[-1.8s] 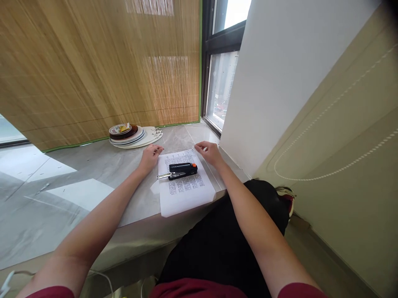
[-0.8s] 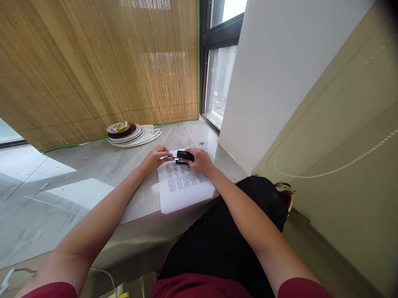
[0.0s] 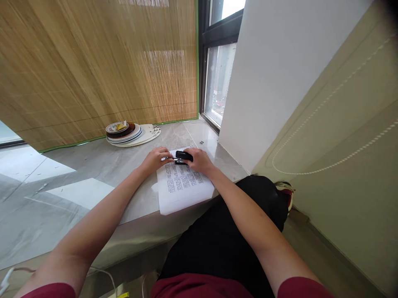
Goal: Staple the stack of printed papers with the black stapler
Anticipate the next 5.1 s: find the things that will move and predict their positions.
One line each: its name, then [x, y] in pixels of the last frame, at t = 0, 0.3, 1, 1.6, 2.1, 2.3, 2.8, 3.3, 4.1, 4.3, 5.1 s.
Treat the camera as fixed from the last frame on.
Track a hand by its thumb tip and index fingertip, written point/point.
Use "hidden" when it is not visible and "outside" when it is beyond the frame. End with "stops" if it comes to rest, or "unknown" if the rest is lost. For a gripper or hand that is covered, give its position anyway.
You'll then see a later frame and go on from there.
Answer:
black stapler with orange button: [183, 157] [184, 156] [184, 159] [181, 161] [202, 159] [202, 159] [194, 163] [206, 144] [202, 156] [200, 156] [189, 159]
stack of printed white papers: [183, 180] [183, 180] [183, 180] [183, 180] [201, 176] [202, 176] [183, 179] [187, 177] [184, 191] [182, 192] [183, 195]
left hand: [175, 160]/[173, 159] [174, 159]/[173, 157] [175, 160]/[173, 156] [171, 155]/[169, 155] [165, 149]/[163, 150] [161, 147]/[160, 148] [174, 162]/[179, 159] [178, 166]/[180, 162] [189, 179]/[194, 168] [189, 181]/[195, 171] [191, 183]/[194, 172]
right hand: [184, 160]/[183, 154] [185, 159]/[183, 153] [185, 163]/[181, 156] [181, 165]/[179, 159] [202, 143]/[200, 145] [200, 148]/[198, 146] [186, 147]/[191, 156] [205, 146]/[201, 138] [201, 159]/[193, 154] [200, 158]/[191, 155] [195, 162]/[182, 158]

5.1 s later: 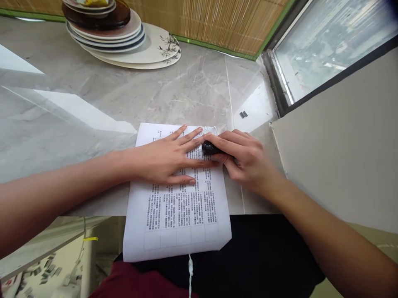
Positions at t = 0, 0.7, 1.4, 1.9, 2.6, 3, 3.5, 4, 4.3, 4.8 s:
black stapler with orange button: [213, 149] [211, 150] [234, 146] [180, 174] [147, 159] stops
stack of printed white papers: [177, 188] [177, 188] [177, 188] [177, 188] [205, 172] [160, 165] [157, 156] [140, 166] [164, 167] [195, 159]
left hand: [198, 186]/[209, 163] [193, 184]/[201, 162] [195, 183]/[214, 161] [157, 84]/[168, 91] [155, 80]/[164, 89] [121, 52]/[138, 67] [117, 49]/[131, 66] [101, 43]/[119, 56] [155, 84]/[162, 93] [154, 95]/[159, 87]
right hand: [219, 152]/[199, 136] [217, 152]/[198, 140] [235, 148]/[231, 138] [187, 175]/[186, 166] [223, 123]/[226, 112] [151, 104]/[163, 91] [185, 106]/[205, 96] [132, 103]/[133, 96] [162, 123]/[154, 114] [210, 123]/[207, 116]

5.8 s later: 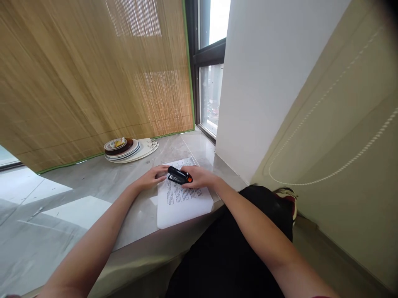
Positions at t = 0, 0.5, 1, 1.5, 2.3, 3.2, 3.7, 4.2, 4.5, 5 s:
black stapler with orange button: [179, 175] [180, 170] [179, 170] [180, 166] [179, 172] [174, 182] [178, 181] stops
left hand: [168, 179]/[174, 173] [170, 185]/[173, 171] [170, 184]/[171, 167] [158, 162]/[166, 157] [156, 162]/[159, 157] [166, 168]/[170, 160] [154, 161]/[155, 159] [150, 168]/[155, 166] [152, 167]/[154, 168] [163, 166]/[164, 166]
right hand: [183, 187]/[181, 177] [184, 168]/[182, 163] [192, 158]/[193, 168] [185, 167]/[180, 164] [180, 177]/[180, 170] [171, 176]/[163, 176] [188, 159]/[186, 158] [200, 155]/[197, 154] stops

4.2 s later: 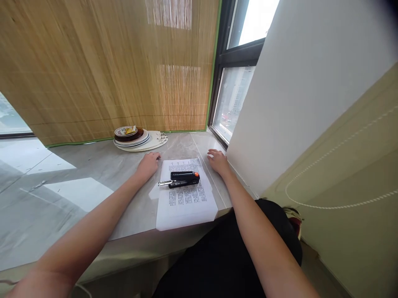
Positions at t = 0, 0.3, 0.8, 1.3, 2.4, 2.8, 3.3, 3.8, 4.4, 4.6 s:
black stapler with orange button: [183, 179] [183, 179] [183, 179] [183, 179] [188, 171] [188, 171] [188, 171] [199, 167] [209, 159] [217, 162]
left hand: [157, 160]/[162, 160] [158, 160]/[160, 161] [170, 160]/[171, 161] [174, 163]/[173, 161] [179, 175]/[177, 173] [178, 176]/[177, 173] [179, 176]/[178, 174] [179, 173]/[180, 171] [183, 177]/[187, 171] [183, 180]/[184, 176]
right hand: [209, 157]/[206, 155] [211, 157]/[206, 154] [212, 157]/[208, 155] [207, 157]/[204, 157] [191, 175]/[187, 167] [191, 175]/[187, 167] [191, 175]/[187, 167] [197, 171]/[195, 163] [207, 163]/[206, 156] [215, 165]/[215, 157]

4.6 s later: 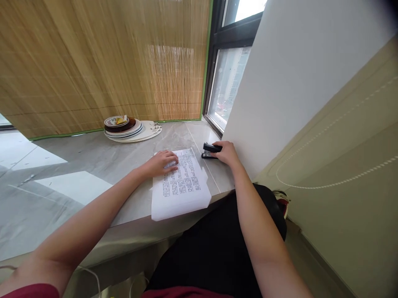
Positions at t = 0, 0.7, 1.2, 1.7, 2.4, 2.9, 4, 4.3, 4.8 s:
black stapler with orange button: [211, 151] [196, 156] [195, 157] [193, 158] [190, 161] [201, 147] [178, 165] stops
stack of printed white papers: [179, 183] [177, 189] [177, 188] [177, 188] [177, 188] [177, 188] [168, 186] [150, 192] [177, 184]
left hand: [178, 169]/[179, 165] [180, 178]/[189, 168] [179, 179]/[189, 172] [179, 179]/[189, 173] [179, 180]/[189, 172] [172, 158]/[181, 156] [147, 145]/[153, 142] [137, 143]/[139, 139] [155, 151]/[161, 150]
right hand: [210, 154]/[209, 146] [192, 160]/[188, 153] [191, 160]/[185, 153] [190, 160]/[184, 155] [189, 161]/[184, 161] [203, 152]/[199, 143] [163, 155]/[165, 149] [145, 160]/[146, 154] [178, 154]/[177, 149]

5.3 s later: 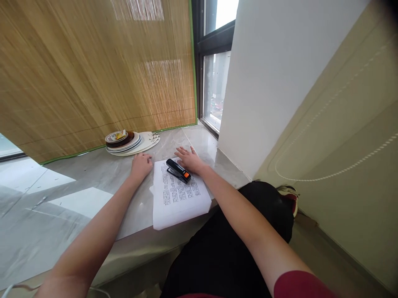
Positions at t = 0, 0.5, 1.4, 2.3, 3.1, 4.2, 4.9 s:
black stapler with orange button: [178, 171] [176, 167] [176, 169] [176, 158] [177, 170] stops
left hand: [151, 160]/[154, 159] [164, 166]/[169, 165] [162, 161]/[165, 161] [160, 154]/[167, 157] [162, 155]/[162, 150] [149, 163]/[153, 158] [155, 157]/[158, 155]
right hand: [181, 157]/[175, 154] [180, 174]/[182, 171] [187, 165]/[197, 168] [181, 160]/[174, 160] [179, 174]/[176, 168] [195, 148]/[195, 150] [199, 152]/[196, 149]

